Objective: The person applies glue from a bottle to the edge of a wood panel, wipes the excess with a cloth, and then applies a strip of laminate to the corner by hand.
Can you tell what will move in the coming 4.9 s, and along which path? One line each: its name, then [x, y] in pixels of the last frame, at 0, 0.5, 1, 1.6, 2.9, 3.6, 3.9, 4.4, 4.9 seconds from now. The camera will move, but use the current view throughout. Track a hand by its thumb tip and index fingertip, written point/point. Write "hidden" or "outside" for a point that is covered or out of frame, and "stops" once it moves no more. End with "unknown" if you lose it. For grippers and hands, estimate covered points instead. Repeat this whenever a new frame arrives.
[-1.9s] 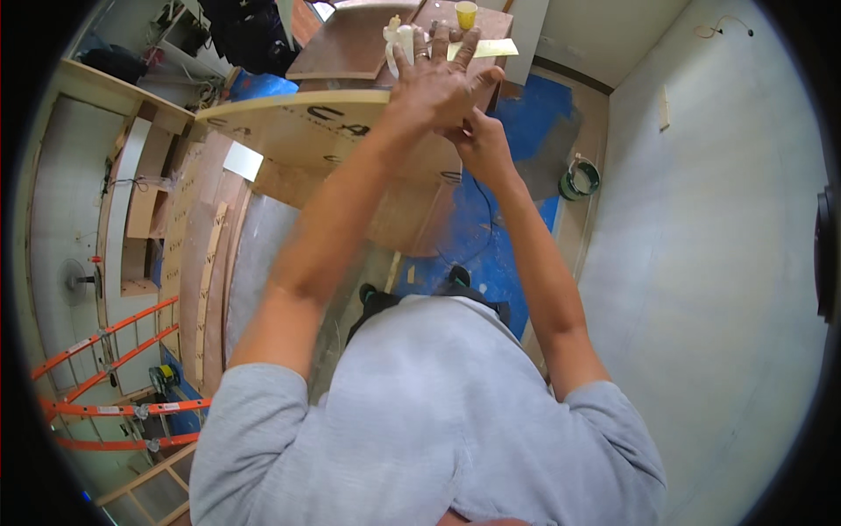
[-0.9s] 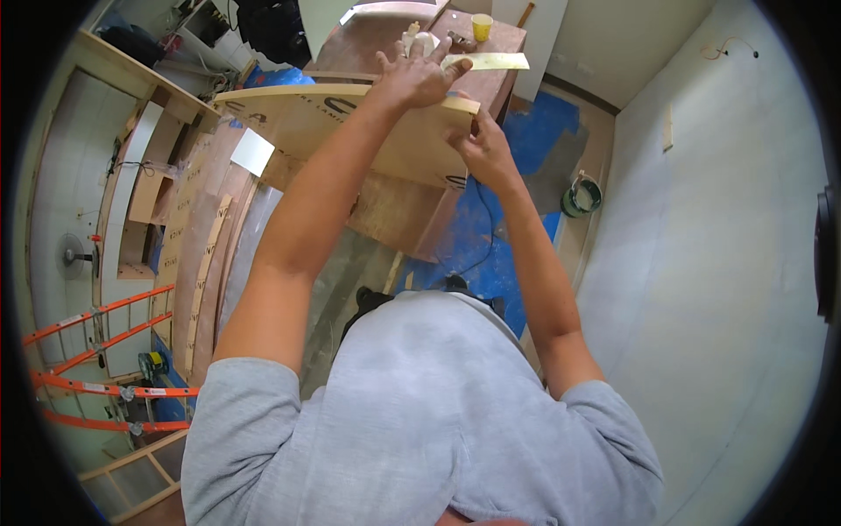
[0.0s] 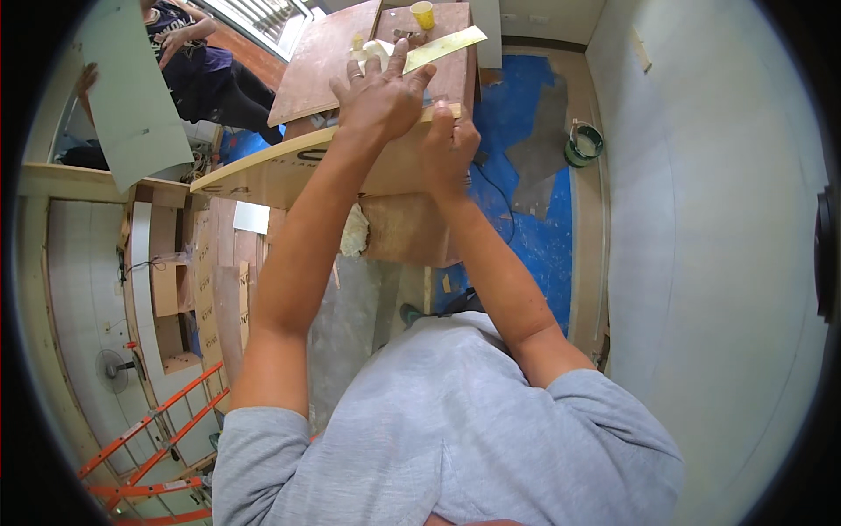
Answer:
large wood panel with printed tan laminate: [328, 160] [325, 169] [339, 159] [349, 143] [336, 160] [326, 163] [315, 173] [310, 171] [295, 183]
left hand: [428, 72]/[399, 42] [344, 85]/[334, 61] [379, 115]/[370, 103] [332, 68]/[343, 64] [368, 66]/[368, 62] [363, 97]/[367, 85] [315, 120]/[317, 104] [285, 130]/[283, 122] [252, 148]/[252, 135]
right hand: [446, 106]/[433, 112] [452, 96]/[441, 105] [420, 105]/[430, 95] [462, 40]/[439, 47] [384, 82]/[380, 66] [388, 97]/[381, 88] [392, 111]/[385, 98] [297, 132]/[306, 120] [295, 137]/[305, 128]

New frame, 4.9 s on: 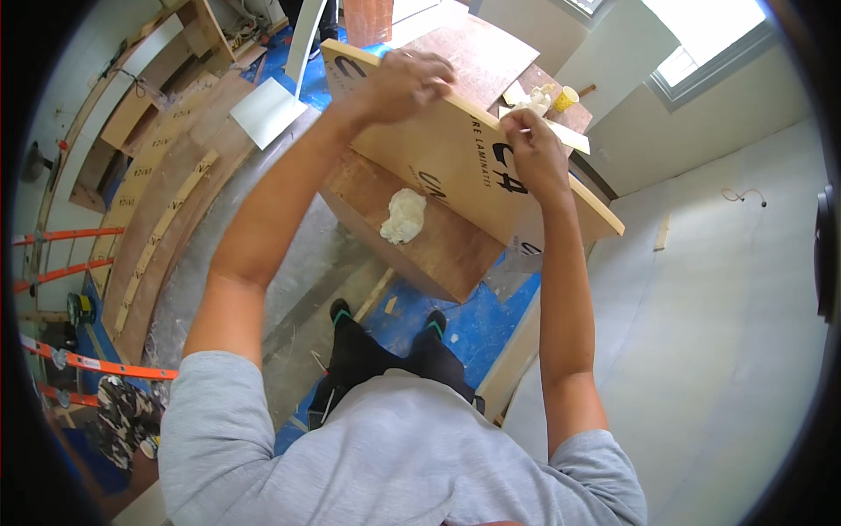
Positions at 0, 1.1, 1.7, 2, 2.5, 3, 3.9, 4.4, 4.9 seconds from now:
large wood panel with printed tan laminate: [453, 153] [435, 150] [447, 148] [446, 145] [450, 144] [433, 143] [364, 107] stops
left hand: [451, 86]/[457, 76] [405, 72]/[400, 71] [448, 45]/[431, 12] [420, 45]/[423, 28] [439, 39]/[427, 18] [393, 24]/[375, 8] [347, 60]/[351, 50] [362, 54]/[367, 50] [356, 58]/[363, 47]
right hand: [503, 125]/[506, 124] [420, 90]/[430, 75] [421, 114]/[439, 73] [441, 128]/[453, 106] [430, 124]/[445, 101] [395, 107]/[390, 56] [365, 71]/[359, 51] [366, 55]/[375, 55] [369, 43]/[374, 54]

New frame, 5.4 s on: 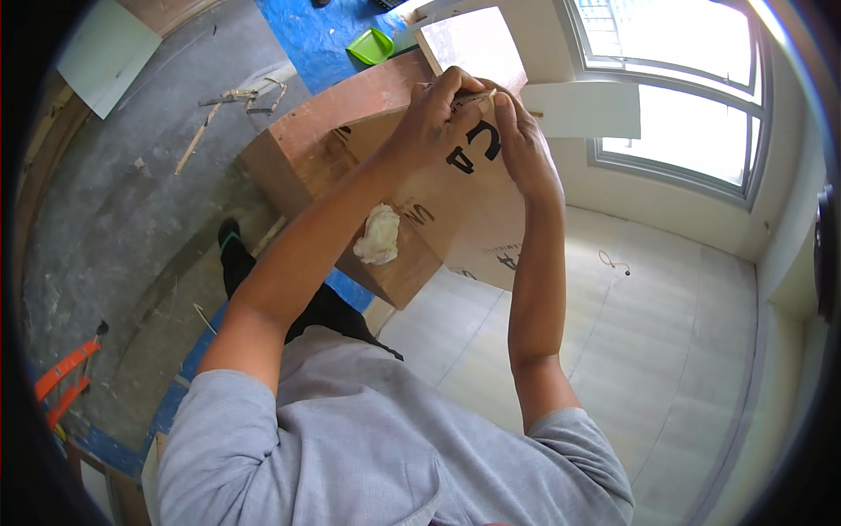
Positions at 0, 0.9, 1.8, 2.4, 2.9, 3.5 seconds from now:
large wood panel with printed tan laminate: [460, 187] [476, 204] [491, 244] [493, 261] [493, 259] [487, 204]
left hand: [482, 106]/[477, 93] [470, 86]/[474, 75] [537, 229]/[553, 194] [519, 230]/[514, 190] [500, 250]/[525, 213] [452, 77]/[436, 77]
right hand: [501, 96]/[480, 89] [483, 144]/[501, 108] [483, 248]/[517, 222] [528, 288]/[528, 272] [543, 325]/[554, 311] [519, 275]/[516, 268]

